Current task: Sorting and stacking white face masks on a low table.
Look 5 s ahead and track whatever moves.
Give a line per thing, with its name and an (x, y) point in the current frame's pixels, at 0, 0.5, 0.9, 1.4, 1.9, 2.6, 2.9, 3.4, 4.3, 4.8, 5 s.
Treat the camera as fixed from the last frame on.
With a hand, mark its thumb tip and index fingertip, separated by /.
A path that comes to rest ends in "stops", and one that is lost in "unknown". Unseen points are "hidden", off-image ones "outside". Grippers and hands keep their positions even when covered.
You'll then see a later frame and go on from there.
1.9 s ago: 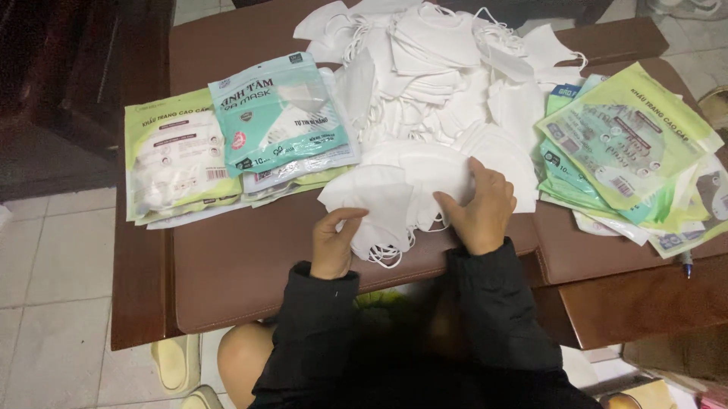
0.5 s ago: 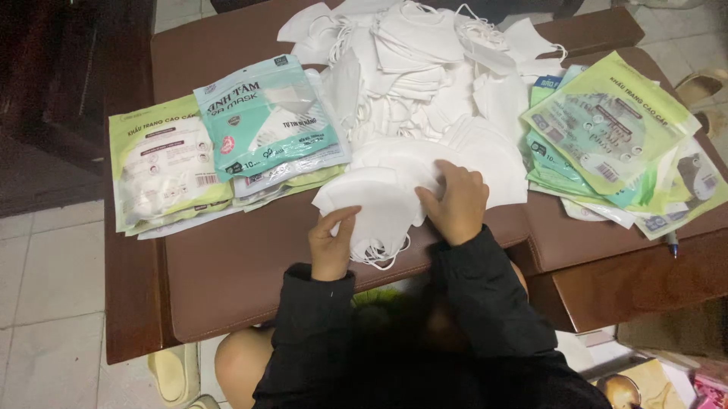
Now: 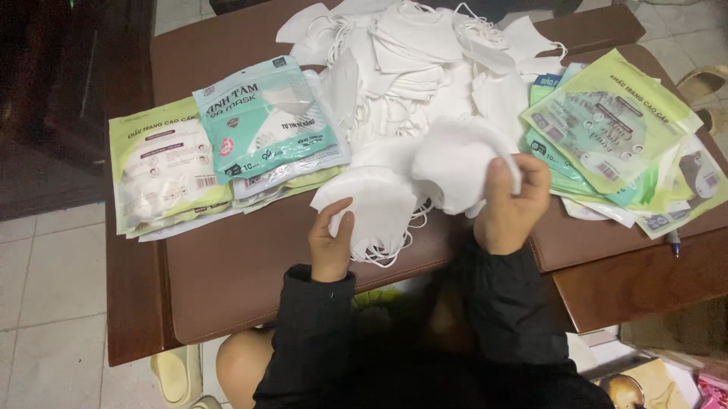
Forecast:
stack of white face masks: (369, 209) (373, 212) (371, 213) (364, 215) (367, 224) (368, 225) (372, 225) (362, 225) (382, 234) (401, 165) (408, 164)
bunch of white face masks: hidden hidden hidden hidden (388, 159) (434, 152) (457, 141) (459, 125) hidden hidden hidden
white face mask: (461, 165) (378, 216) hidden hidden hidden hidden hidden hidden hidden hidden hidden
white face mask: hidden hidden (416, 165) (426, 184) (369, 230) hidden hidden hidden hidden hidden hidden
white face mask: hidden hidden hidden hidden hidden hidden hidden (418, 209) (388, 240) hidden hidden
white face mask: hidden hidden hidden hidden hidden hidden hidden hidden (416, 151) (487, 142) (438, 172)
left hand: (350, 214)/(349, 201) (357, 216)/(354, 203) (354, 215)/(340, 193) (350, 213)/(354, 204) (346, 218)/(346, 208) (348, 218)/(346, 211) (352, 215)/(350, 207) (355, 220)/(357, 208) (360, 228)/(356, 222) (387, 155)/(385, 147) (382, 148)/(389, 149)
right hand: (501, 161)/(513, 161) (389, 203)/(395, 186) (433, 174)/(448, 139) (457, 168)/(463, 157) (407, 171)/(418, 147) (453, 127)/(459, 118) (498, 113)/(498, 95) (449, 160)/(437, 158) (444, 133)/(447, 129) (544, 113)/(546, 107) (475, 140)/(469, 131)

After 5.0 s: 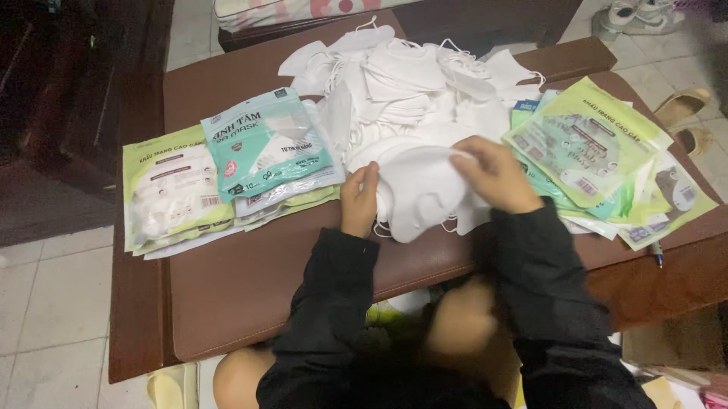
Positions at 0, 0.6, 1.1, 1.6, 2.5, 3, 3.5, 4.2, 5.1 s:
stack of white face masks: (398, 182) (404, 187) (377, 204) (376, 219) (374, 224) (369, 221) (369, 226) (376, 228) (377, 227)
bunch of white face masks: hidden (450, 152) (471, 143) hidden hidden hidden hidden hidden hidden
white face mask: (423, 187) (408, 192) hidden hidden hidden hidden hidden hidden hidden
white face mask: hidden hidden hidden hidden hidden (405, 185) (443, 188) (379, 225) hidden
left hand: (373, 168)/(380, 169) (397, 179)/(394, 175) (338, 209)/(327, 195) (338, 201)/(351, 190) (350, 209)/(349, 204) (338, 210)/(315, 190) (344, 213)/(347, 202) (336, 212)/(342, 207) (349, 214)/(343, 211)
right hand: (455, 158)/(450, 150) (459, 152)/(476, 126) (518, 130)/(525, 116) (414, 190)/(414, 188) (406, 208)/(413, 196) (409, 212)/(424, 194) (481, 184)/(482, 180) (413, 212)/(421, 197) (424, 186)/(430, 177)

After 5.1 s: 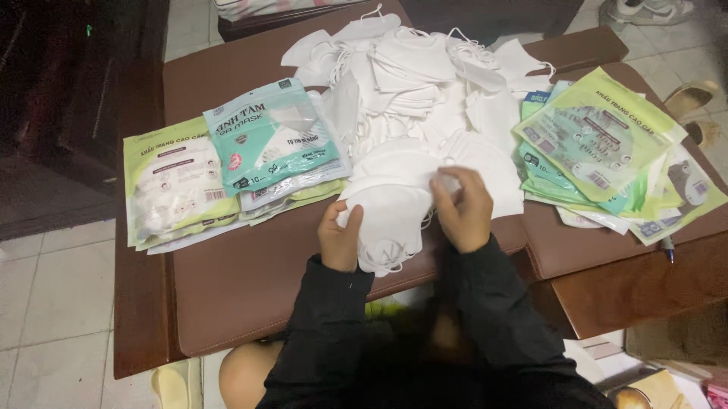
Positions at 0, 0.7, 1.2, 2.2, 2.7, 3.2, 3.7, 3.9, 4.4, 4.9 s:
bunch of white face masks: hidden hidden hidden hidden hidden hidden hidden (388, 167) (387, 167) (438, 141)
white face mask: hidden hidden hidden hidden (402, 169) (461, 135) (384, 217) (388, 227) hidden hidden
left hand: (357, 208)/(350, 206) (354, 206)/(350, 206) (355, 207)/(350, 205) (365, 211)/(360, 198) (361, 210)/(356, 199) (359, 209)/(357, 199) (329, 207)/(347, 201) (363, 210)/(361, 203) stops
right hand: (435, 180)/(441, 170) (421, 182)/(436, 161) (430, 169)/(437, 165) (414, 184)/(420, 177) (418, 171)/(423, 161) (500, 131)/(504, 128) (416, 194)/(418, 190) (414, 184)/(417, 178) (396, 178)/(405, 141) (471, 122)/(478, 116)

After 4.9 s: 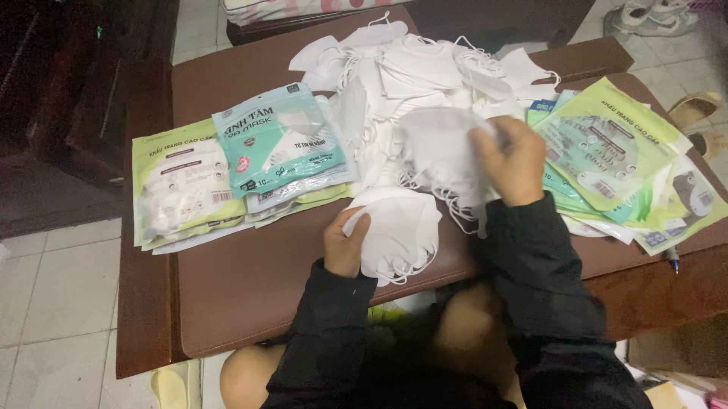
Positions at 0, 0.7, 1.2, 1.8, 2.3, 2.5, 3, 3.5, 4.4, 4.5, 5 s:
stack of white face masks: (395, 233) (416, 198) (423, 203) (423, 206) (426, 207) (415, 213) stops
small stack of white face masks: hidden hidden hidden hidden (476, 130) (447, 153) (389, 196) (462, 222) (482, 224) (481, 225) (489, 235)
bunch of white face masks: (444, 148) (485, 142) (525, 132) (463, 143) hidden hidden hidden (471, 156) stops
left hand: (366, 216)/(365, 209) (385, 180)/(385, 174) (392, 180)/(393, 174) (397, 182)/(397, 176) (403, 182)/(406, 174) (389, 180)/(388, 169) (387, 188)/(362, 165) (274, 246)/(264, 239) (156, 258)/(133, 289) (154, 257)/(130, 286) (152, 260)/(125, 286)
right hand: (477, 130)/(484, 124) (527, 131)/(529, 126) (566, 134)/(557, 137) (503, 135)/(506, 131) (521, 137)/(516, 132) (491, 144)/(489, 147) (414, 183)/(441, 159) (480, 204)/(491, 201) (512, 216)/(520, 223) (510, 217)/(519, 223) (516, 225)/(528, 233)

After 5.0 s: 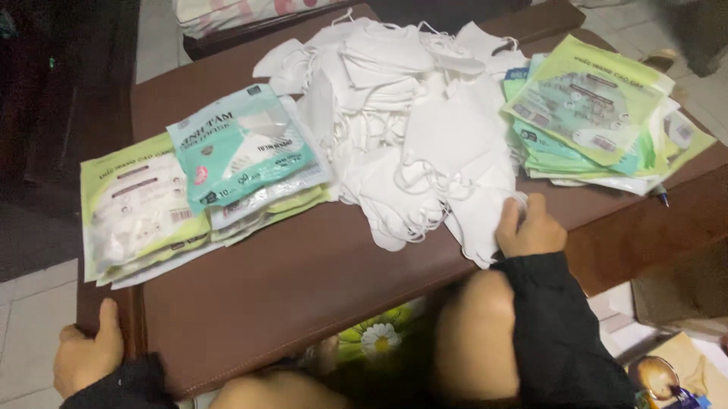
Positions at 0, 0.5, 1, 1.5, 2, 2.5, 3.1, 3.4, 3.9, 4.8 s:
small stack of white face masks: (483, 218) (439, 205) (364, 184) (364, 192) (377, 201) (372, 213) stops
white face mask: hidden hidden (438, 139) (432, 144) (381, 196) (372, 213) hidden hidden hidden hidden
white face mask: hidden hidden hidden hidden hidden hidden (441, 146) (451, 150) (432, 158) (443, 145)
left hand: (110, 303)/(83, 336) (268, 253)/(252, 230) (362, 189)/(343, 169) (345, 195)/(334, 183) (341, 195)/(343, 179) (353, 207)/(326, 177) (355, 205)/(351, 194) (354, 207)/(350, 196) (357, 208)/(353, 198) (349, 202)/(337, 190)
right hand: (511, 203)/(525, 210) (480, 176)/(484, 171) (439, 139)/(446, 130) (462, 131)/(469, 127) (401, 173)/(402, 166) (461, 152)/(483, 123) (461, 155)/(475, 140) (479, 135)/(483, 132) (448, 164)/(461, 140) (453, 143)/(459, 133)

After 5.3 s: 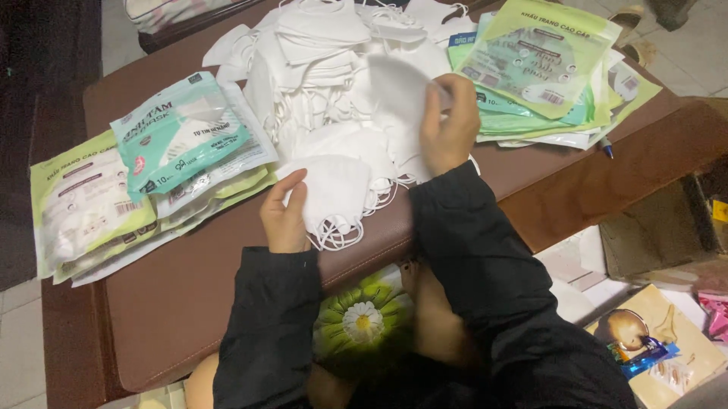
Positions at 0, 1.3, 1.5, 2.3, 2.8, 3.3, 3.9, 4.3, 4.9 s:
small stack of white face masks: (328, 193) (305, 194) (310, 189) (319, 186) (307, 184) (307, 185) (320, 186) (325, 197) (324, 193)
white face mask: (400, 100) (306, 189) hidden hidden hidden hidden hidden hidden hidden
white face mask: hidden (360, 159) (370, 143) (323, 172) (306, 173) hidden hidden hidden hidden
white face mask: hidden hidden hidden hidden (352, 148) (375, 117) (395, 104) (328, 189) (324, 193)
left hand: (303, 185)/(302, 174) (277, 182)/(282, 167) (282, 181)/(282, 174) (300, 176)/(296, 166) (280, 179)/(281, 177) (280, 181)/(280, 177) (289, 181)/(289, 172) (298, 179)/(300, 175) (303, 182)/(297, 173)
right hand: (435, 88)/(435, 86) (372, 159)/(383, 114) (388, 127)/(395, 114) (351, 148)/(354, 142) (348, 176)/(365, 127) (386, 125)/(405, 89) (433, 92)/(435, 92) (342, 158)/(344, 147) (422, 129)/(429, 106)

